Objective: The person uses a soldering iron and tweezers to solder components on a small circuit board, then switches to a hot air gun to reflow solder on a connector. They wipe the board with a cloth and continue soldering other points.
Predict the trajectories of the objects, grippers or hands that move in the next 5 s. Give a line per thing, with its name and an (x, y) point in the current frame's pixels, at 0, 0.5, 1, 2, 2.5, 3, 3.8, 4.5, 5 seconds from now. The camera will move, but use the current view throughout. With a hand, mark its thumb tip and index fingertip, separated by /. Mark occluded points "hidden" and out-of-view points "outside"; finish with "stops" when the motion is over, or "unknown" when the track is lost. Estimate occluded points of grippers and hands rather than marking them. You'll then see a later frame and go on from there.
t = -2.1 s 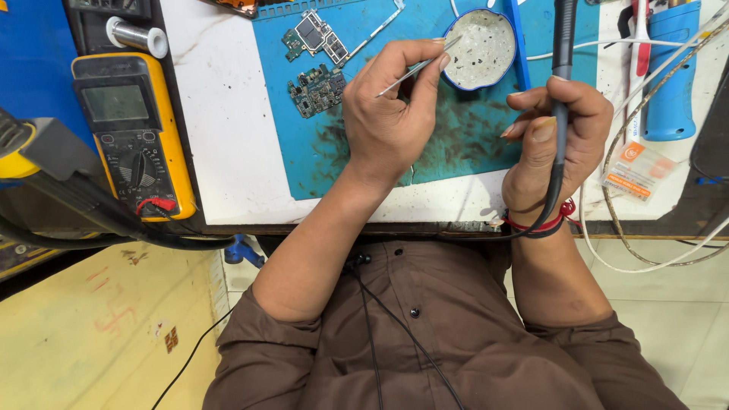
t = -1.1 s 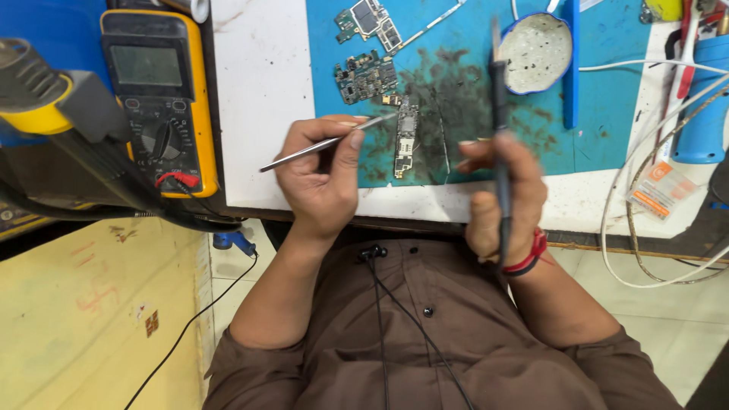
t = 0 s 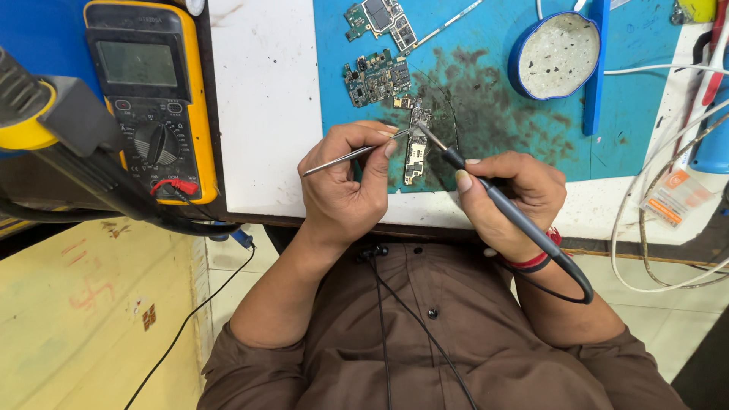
grey soldering iron: (501, 200) (504, 204) (504, 203) (502, 203) (505, 201) (505, 200) (488, 183) (497, 160) (502, 205)
right hand: (465, 174)/(471, 167) (467, 175)/(473, 169) (467, 174)/(472, 168) (463, 175)/(470, 167) (467, 173)/(473, 167) (465, 172)/(472, 165) (447, 170)/(461, 145) (454, 167)/(489, 124) (454, 169)/(466, 165)

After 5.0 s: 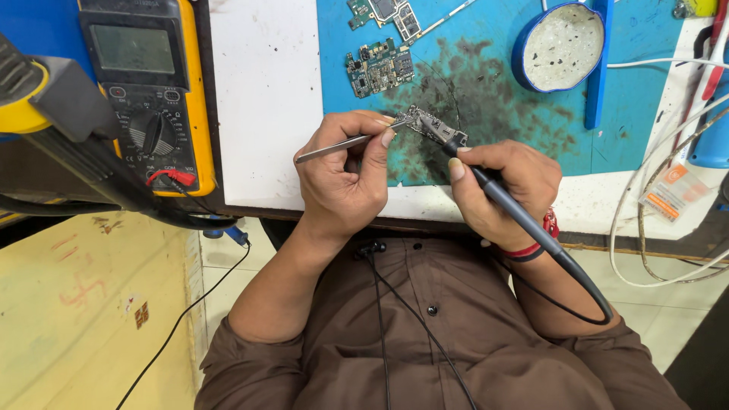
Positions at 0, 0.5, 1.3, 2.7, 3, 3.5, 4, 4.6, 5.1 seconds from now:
grey soldering iron: (503, 198) (499, 197) (502, 195) (501, 200) (467, 163) (468, 160) (495, 174) (507, 212) (504, 211)
narrow phone circuit board: (434, 128) (434, 128) (434, 128) (434, 128) (429, 123) (426, 123) (433, 106) (438, 118) (438, 118)
right hand: (455, 162)/(467, 158) (452, 163)/(465, 156) (456, 160)/(466, 154) (461, 159)/(472, 150) (445, 148)/(450, 121) (466, 143)/(446, 113) (454, 150)/(475, 110) (455, 171)/(468, 167) (453, 170)/(463, 166)

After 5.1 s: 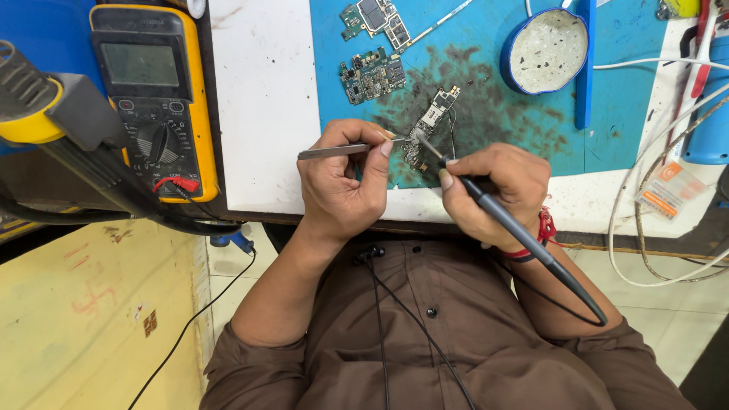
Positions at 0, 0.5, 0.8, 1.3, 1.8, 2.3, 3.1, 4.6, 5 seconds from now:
grey soldering iron: (499, 212) (499, 212) (503, 212) (502, 212) (500, 213) (502, 213) (504, 219) (518, 214) (518, 215)

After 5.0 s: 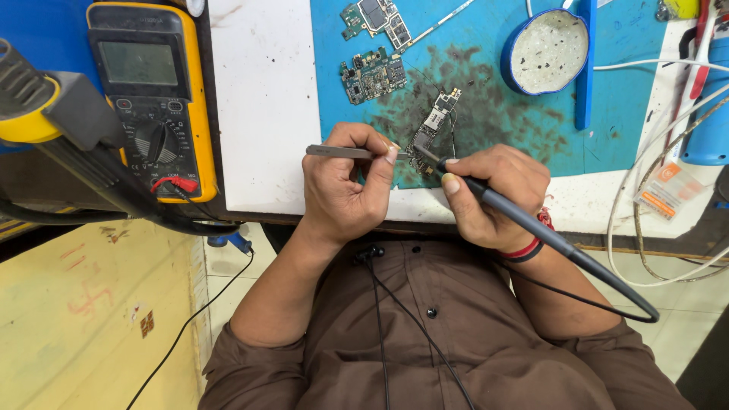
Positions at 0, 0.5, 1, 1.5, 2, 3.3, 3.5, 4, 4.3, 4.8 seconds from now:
right hand: (449, 172)/(459, 164) (450, 172)/(459, 164) (451, 170)/(460, 162) (451, 167)/(462, 160) (452, 163)/(463, 157) (458, 162)/(465, 157) (459, 162)/(466, 158) (460, 163)/(469, 160) stops

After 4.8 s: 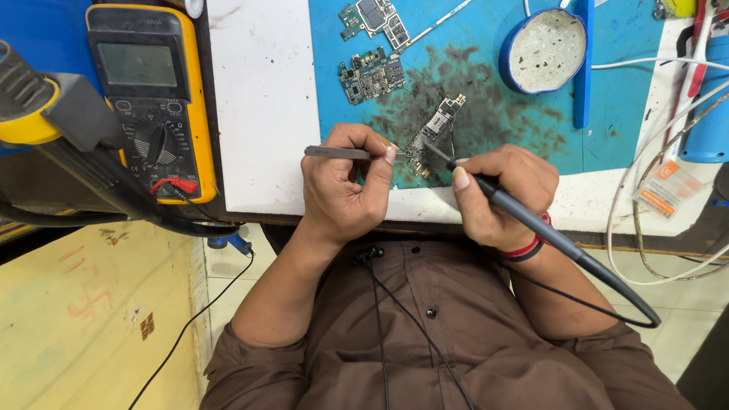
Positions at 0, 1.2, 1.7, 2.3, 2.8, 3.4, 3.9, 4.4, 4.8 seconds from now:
grey soldering iron: (524, 214) (525, 213) (523, 212) (523, 211) (505, 201) hidden hidden hidden hidden
metal tweezers: (354, 154) (354, 154) (354, 154) (355, 153) (350, 152) (267, 213) (266, 276) (304, 240) (476, 214)
left hand: (388, 149)/(378, 149) (388, 149)/(378, 148) (388, 149)/(378, 149) (388, 149)/(378, 149) (386, 148)/(375, 147) (291, 200)/(285, 188) (286, 265)/(281, 253) (335, 228)/(326, 209) (338, 213)/(298, 223)
right hand: (460, 167)/(470, 167) (462, 167)/(471, 166) (462, 165)/(472, 165) (460, 163)/(469, 163) (464, 158)/(481, 146) unknown

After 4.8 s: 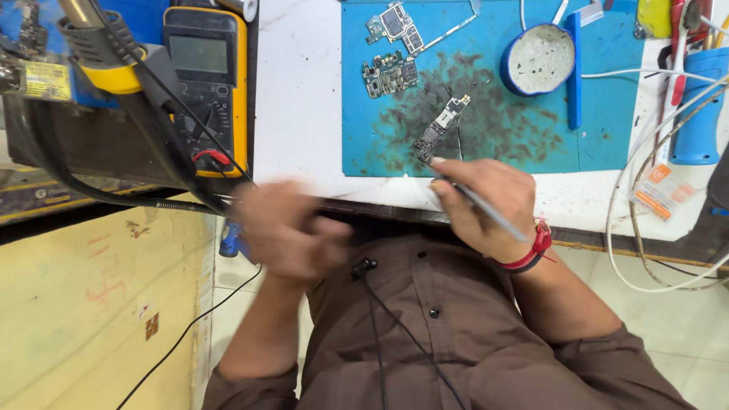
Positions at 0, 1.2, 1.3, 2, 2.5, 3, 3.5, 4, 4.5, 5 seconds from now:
metal tweezers: (478, 202) (465, 212) (466, 211) (467, 216) (438, 191) (414, 197) (469, 151) (507, 161) (495, 172) (491, 179)
narrow phone circuit board: (440, 125) (440, 125) (440, 125) (440, 125) (440, 125) (440, 125) (444, 113) (450, 106) stops
black and yellow hot air gun: (122, 88) (122, 88) (122, 88) (89, 65) (440, 155) (398, 154) (344, 50) (374, 47) (381, 49) (385, 54)
right hand: (431, 182)/(436, 162) (434, 192)/(437, 177) (437, 192)/(440, 178) (438, 207)/(440, 192) (415, 190)/(414, 181) (390, 197)/(395, 183) (435, 157)/(451, 120) (488, 156)/(505, 125) (468, 168)/(480, 150) (461, 167)/(469, 154)

